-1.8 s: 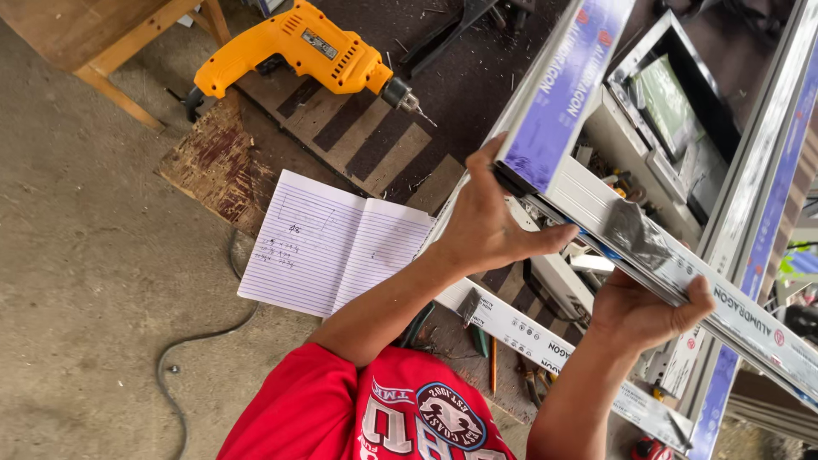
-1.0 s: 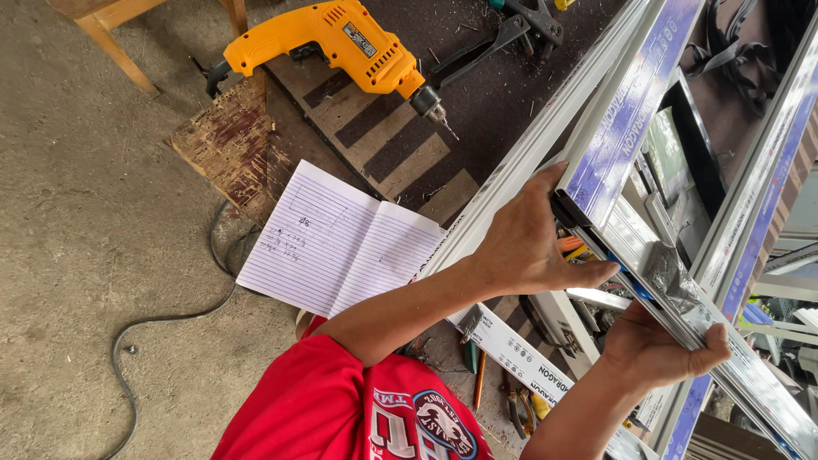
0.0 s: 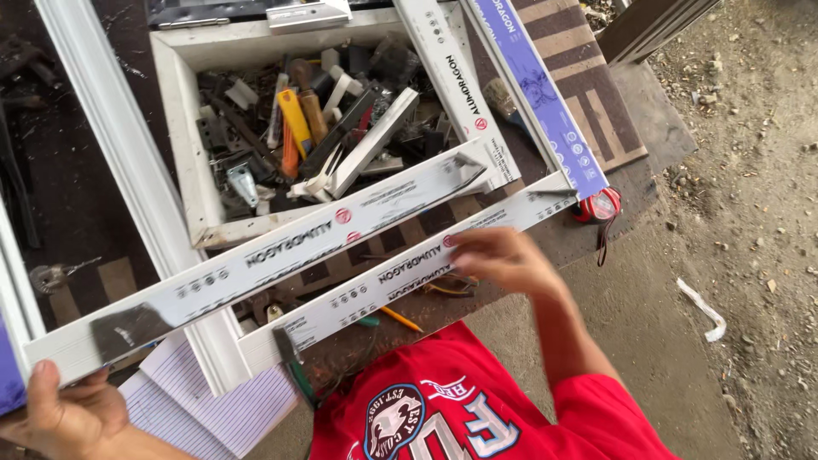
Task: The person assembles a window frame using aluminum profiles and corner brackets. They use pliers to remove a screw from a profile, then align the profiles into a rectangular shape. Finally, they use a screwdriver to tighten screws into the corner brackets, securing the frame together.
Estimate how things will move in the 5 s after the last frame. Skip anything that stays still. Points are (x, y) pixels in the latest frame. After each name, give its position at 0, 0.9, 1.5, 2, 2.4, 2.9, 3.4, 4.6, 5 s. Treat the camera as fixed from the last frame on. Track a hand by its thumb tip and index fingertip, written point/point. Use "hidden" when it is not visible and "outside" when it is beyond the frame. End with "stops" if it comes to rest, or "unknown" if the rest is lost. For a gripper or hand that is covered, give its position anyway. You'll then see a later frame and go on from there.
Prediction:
short white aluminum profile: (275, 256) (281, 267) (268, 275) (305, 247) (309, 242) (315, 251) (316, 266) (317, 270) (300, 246)
purple aluminum profile: (8, 351) outside outside outside outside outside outside outside outside
long white aluminum profile: (447, 70) (485, 61) (478, 54) (475, 53) (489, 41) (482, 41) (477, 36) (482, 37) (466, 48)
left hand: (63, 366)/(19, 363) (57, 374)/(0, 356) (45, 363)/(47, 339) (52, 362)/(47, 338) (39, 361)/(36, 342) (57, 356)/(56, 341) (62, 359)/(57, 339) (61, 356)/(71, 348) (50, 368)/(47, 352)
right hand: (464, 240)/(455, 220) (539, 138)/(502, 113) (511, 160)/(494, 116) (503, 163)/(484, 135) (518, 153)/(488, 115) (551, 150)/(495, 114) (563, 151)/(494, 111) (560, 223)/(524, 112) (489, 189)/(519, 128)

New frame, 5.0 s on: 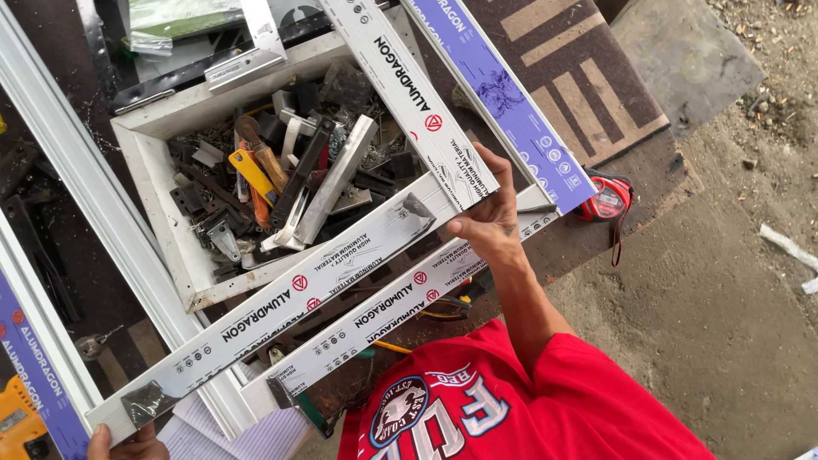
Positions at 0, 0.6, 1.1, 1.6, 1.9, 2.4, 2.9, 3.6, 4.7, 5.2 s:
short white aluminum profile: (281, 300) (313, 289) (311, 283) (292, 305) (302, 292) stops
purple aluminum profile: (28, 351) (69, 306) (102, 309) (91, 326) (135, 397) (135, 397) (135, 397) hidden hidden hidden
long white aluminum profile: (400, 77) (408, 78) (365, 52) (410, 117) (485, 126) stops
red and yellow screwdriver: hidden hidden hidden hidden hidden (463, 285) (463, 285) (456, 261) (701, 144) (694, 93)
left hand: (108, 422)/(110, 404) (167, 391)/(121, 403) (179, 393)/(123, 403) (173, 418)/(119, 415) (170, 430)/(153, 442) (396, 367)/(385, 360) (422, 336)/(412, 321) (448, 333)/(436, 327) (503, 234)/(514, 208) (490, 225)/(484, 209)
right hand: (451, 225)/(480, 148) (476, 207)/(495, 158) (472, 199)/(481, 161) (464, 212)/(478, 156) (531, 253)/(532, 232) (523, 269)/(507, 252) (530, 258)/(524, 237) (459, 260)/(447, 241) (696, 159)/(692, 134) (673, 121)/(662, 98)

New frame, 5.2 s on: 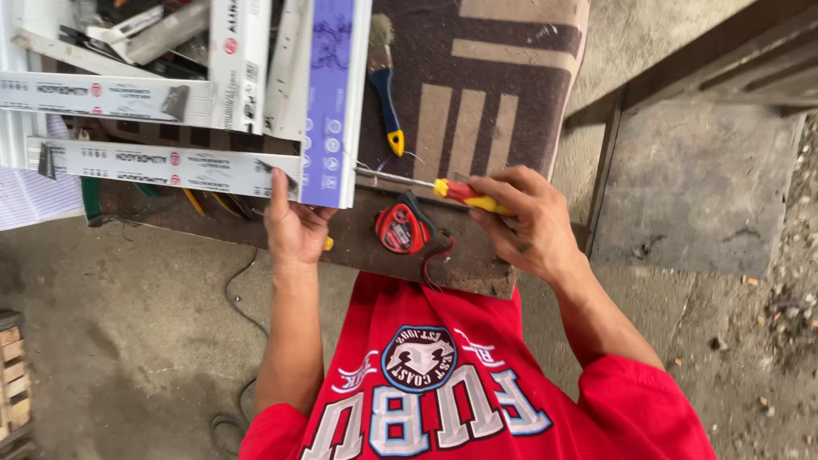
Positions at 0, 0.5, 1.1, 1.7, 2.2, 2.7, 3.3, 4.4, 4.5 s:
purple and white aluminum frame: (322, 179) (319, 186) (328, 165) (329, 162) (324, 160) (315, 164) (317, 162) (310, 164) (311, 164)
red and yellow screwdriver: (460, 193) (456, 198) (427, 175) (427, 177) (461, 150) (462, 150) (454, 159) (467, 151) (456, 151)
left hand: (273, 171)/(302, 158) (258, 173)/(282, 157) (306, 147)/(326, 135) (297, 130)/(315, 100) (288, 136)/(313, 101) (288, 151)/(319, 107) (291, 154)/(326, 111) (292, 144)/(319, 105) (291, 146)/(317, 103)
right hand: (476, 213)/(471, 180) (467, 218)/(460, 185) (470, 172)/(460, 151) (467, 170)/(463, 138) (497, 124)/(485, 124) (493, 135)/(486, 132) (501, 143)/(492, 138) (510, 109)/(500, 130) (504, 122)/(496, 130)

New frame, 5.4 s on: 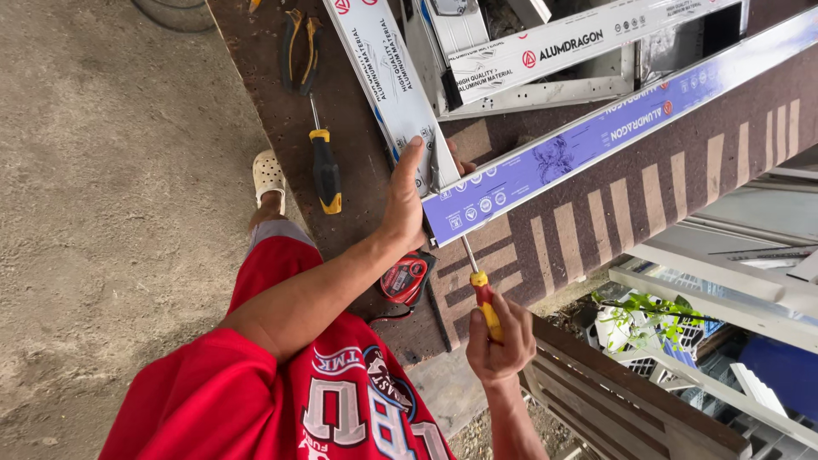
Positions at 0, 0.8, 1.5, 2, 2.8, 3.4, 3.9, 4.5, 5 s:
left hand: (414, 141)/(455, 150) (420, 126)/(451, 123) (413, 124)/(445, 122) (419, 121)/(447, 122) (451, 168)/(458, 169) (430, 174)/(439, 165) (434, 173)/(441, 164) (437, 172)/(445, 171) (448, 168)/(456, 169)
right hand: (482, 316)/(500, 292) (521, 295)/(493, 290) (517, 315)/(495, 292) (507, 310)/(489, 298) (489, 317)/(507, 298) (511, 310)/(494, 295) (500, 307)/(484, 290) (501, 312)/(497, 300) (514, 302)/(494, 293)

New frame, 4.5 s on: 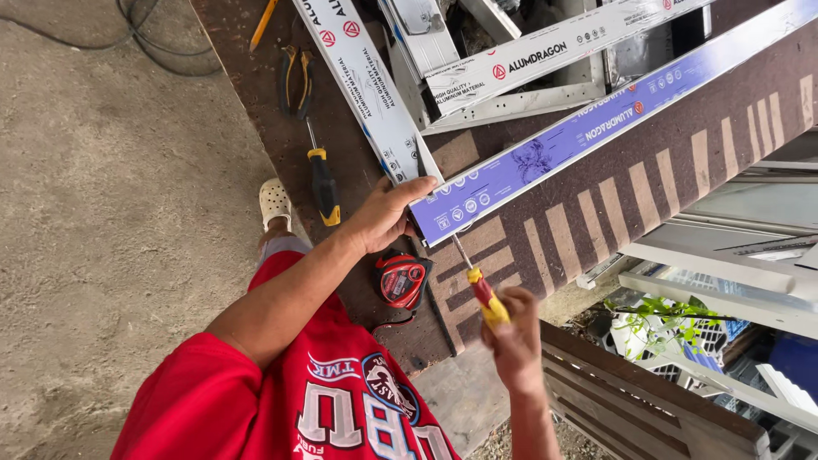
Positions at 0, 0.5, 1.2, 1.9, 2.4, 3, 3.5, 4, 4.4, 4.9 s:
purple and white aluminum frame: (440, 213) (450, 207) (456, 206) (458, 207) (457, 209) (454, 206) (442, 210) (436, 212) (434, 207) (432, 206)
left hand: (429, 182)/(437, 181) (439, 178)/(447, 179) (442, 175)/(455, 171) (420, 154)/(460, 164) (416, 148)/(449, 153) (415, 149)/(449, 150) (451, 231)/(455, 210) (453, 236)/(460, 225) (435, 208)/(457, 219) (433, 206)/(459, 220)
right hand: (501, 313)/(497, 302) (512, 302)/(492, 295) (483, 303)/(497, 292) (500, 296)/(506, 282) (502, 310)/(493, 286) (494, 294)/(498, 281) (481, 308)/(500, 289) (483, 324)/(499, 301) (495, 325)/(500, 301) (492, 324)/(499, 304)

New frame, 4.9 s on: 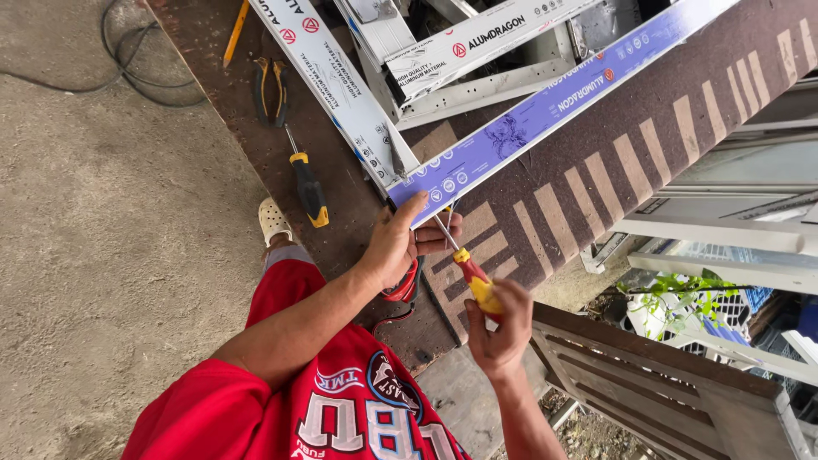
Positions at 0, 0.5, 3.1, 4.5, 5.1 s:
purple and white aluminum frame: (418, 195) (411, 193) (329, 154) (441, 182) (445, 178)
red and yellow screwdriver: (476, 276) (474, 278) (475, 300) (495, 264) (493, 260)
left hand: (418, 194)/(447, 207) (409, 192)/(410, 182) (314, 128)/(353, 122) (388, 109)/(419, 112) (390, 104)/(422, 107)
right hand: (489, 304)/(495, 283) (486, 304)/(490, 284) (475, 321)/(496, 307) (501, 264)/(482, 264) (501, 259)/(483, 253)

